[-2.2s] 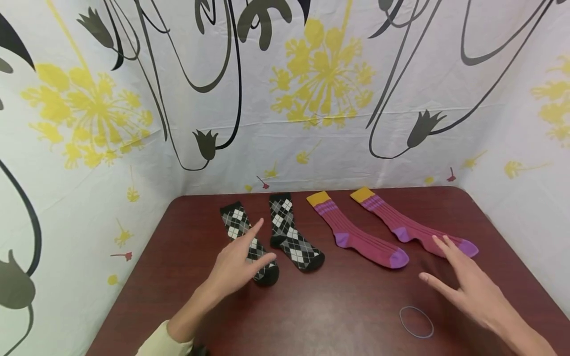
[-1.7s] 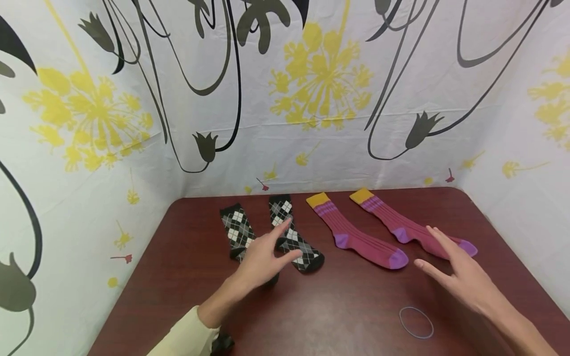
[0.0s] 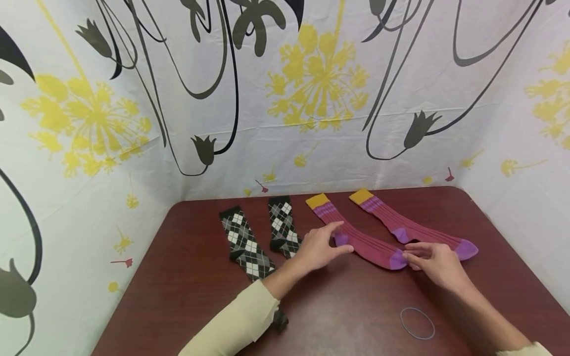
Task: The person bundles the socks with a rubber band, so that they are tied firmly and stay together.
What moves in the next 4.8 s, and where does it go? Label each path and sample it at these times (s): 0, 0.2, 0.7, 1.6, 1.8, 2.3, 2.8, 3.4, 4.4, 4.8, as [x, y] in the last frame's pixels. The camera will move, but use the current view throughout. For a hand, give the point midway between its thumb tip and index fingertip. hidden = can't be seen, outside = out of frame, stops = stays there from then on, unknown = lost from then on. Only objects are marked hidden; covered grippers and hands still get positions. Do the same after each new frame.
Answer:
pink sock with yellow cuff: [354, 238] [354, 238] [354, 238] [353, 239] [353, 239] [353, 240] [353, 241] [353, 242] [342, 244] [338, 247]
left hand: [356, 234] [350, 226] [335, 207] [320, 200] [318, 200] [318, 202] [316, 201] [312, 203] [315, 188] [319, 185]
right hand: [411, 252] [411, 253] [409, 253] [409, 255] [408, 255] [409, 255] [410, 253] [411, 247] [401, 253] [396, 261]

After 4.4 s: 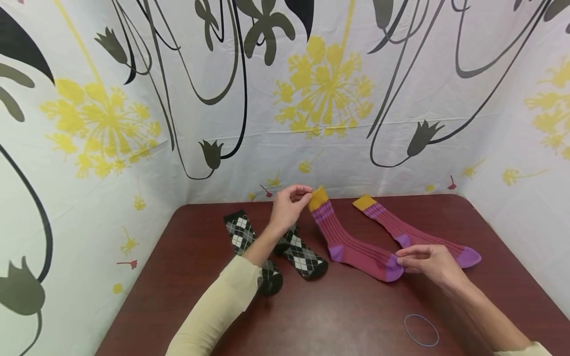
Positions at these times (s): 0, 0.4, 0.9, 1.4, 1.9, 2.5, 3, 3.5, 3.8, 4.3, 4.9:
pink sock with yellow cuff: [346, 248] [343, 250] [337, 253] [328, 262] [323, 269] [323, 276] [322, 280] [321, 282] [322, 284] [324, 286] [339, 294]
left hand: [320, 193] [324, 190] [325, 191] [322, 200] [322, 211] [327, 223] [335, 236] [340, 246] [341, 250] [343, 249] [355, 263]
right hand: [404, 258] [400, 266] [392, 277] [379, 287] [372, 282] [363, 242] [357, 232] [356, 243] [356, 250] [363, 255] [374, 257]

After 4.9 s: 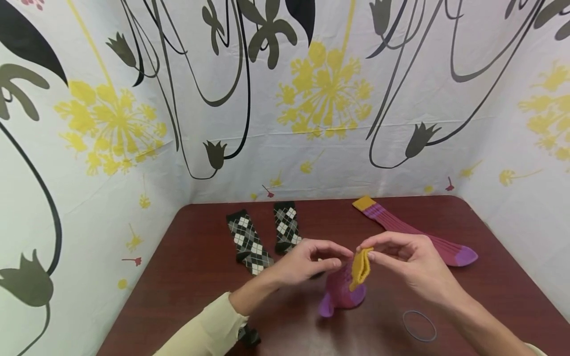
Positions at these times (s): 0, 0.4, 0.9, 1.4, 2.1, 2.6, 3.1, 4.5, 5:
pink sock with yellow cuff: [338, 287] [345, 293] [351, 289] [361, 292] [345, 284] [338, 289] [334, 308] [327, 313] [327, 313]
left hand: [354, 259] [357, 277] [346, 285] [337, 302] [306, 296] [287, 297] [276, 311] [275, 295] [275, 294]
right hand: [372, 251] [383, 250] [400, 246] [417, 243] [428, 245] [424, 257] [420, 281] [399, 293] [396, 293]

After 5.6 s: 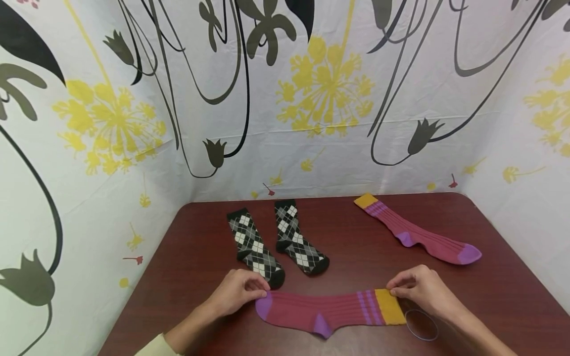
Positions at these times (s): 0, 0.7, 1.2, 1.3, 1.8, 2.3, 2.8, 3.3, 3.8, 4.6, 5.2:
left hand: [276, 292] [276, 291] [272, 287] [272, 286] [271, 278] [274, 269] [284, 264] [299, 258] [321, 256] [333, 260] [338, 264]
right hand: [397, 292] [396, 289] [399, 277] [400, 272] [405, 253] [406, 239] [397, 220] [383, 208] [372, 203] [364, 207] [359, 213]

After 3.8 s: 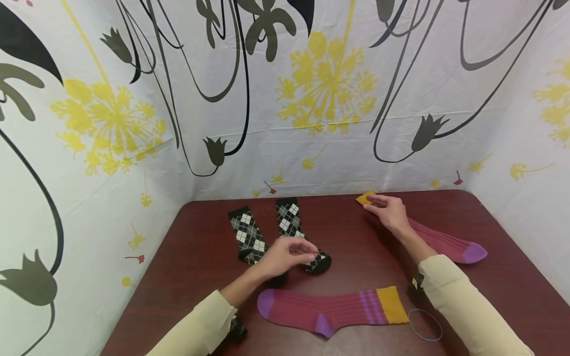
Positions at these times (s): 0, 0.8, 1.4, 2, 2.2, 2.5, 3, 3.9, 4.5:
pink sock with yellow cuff: [421, 232] [419, 231] [423, 233] [411, 242] [412, 246] hidden hidden [352, 248] [356, 242]
left hand: [322, 256] [335, 260] [340, 264] [346, 257] [346, 252] [346, 246] [343, 230] [353, 232] [356, 245]
right hand: [374, 201] [367, 206] [362, 212] [358, 203] [358, 199] [357, 194] [353, 189] [353, 179] [364, 166]

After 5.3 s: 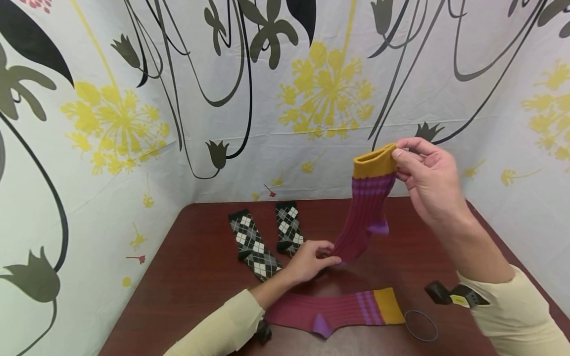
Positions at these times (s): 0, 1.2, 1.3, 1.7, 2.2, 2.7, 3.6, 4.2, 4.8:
pink sock with yellow cuff: [363, 219] [367, 228] [366, 230] [362, 238] [358, 254] [344, 268] [329, 295] [328, 300] [325, 310]
left hand: [348, 257] [322, 258] [320, 259] [312, 263] [305, 271] [291, 277] [278, 279] [274, 284] [273, 291]
right hand: [400, 150] [438, 168] [438, 171] [435, 182] [434, 202] [419, 222] [410, 274] [419, 293] [417, 308]

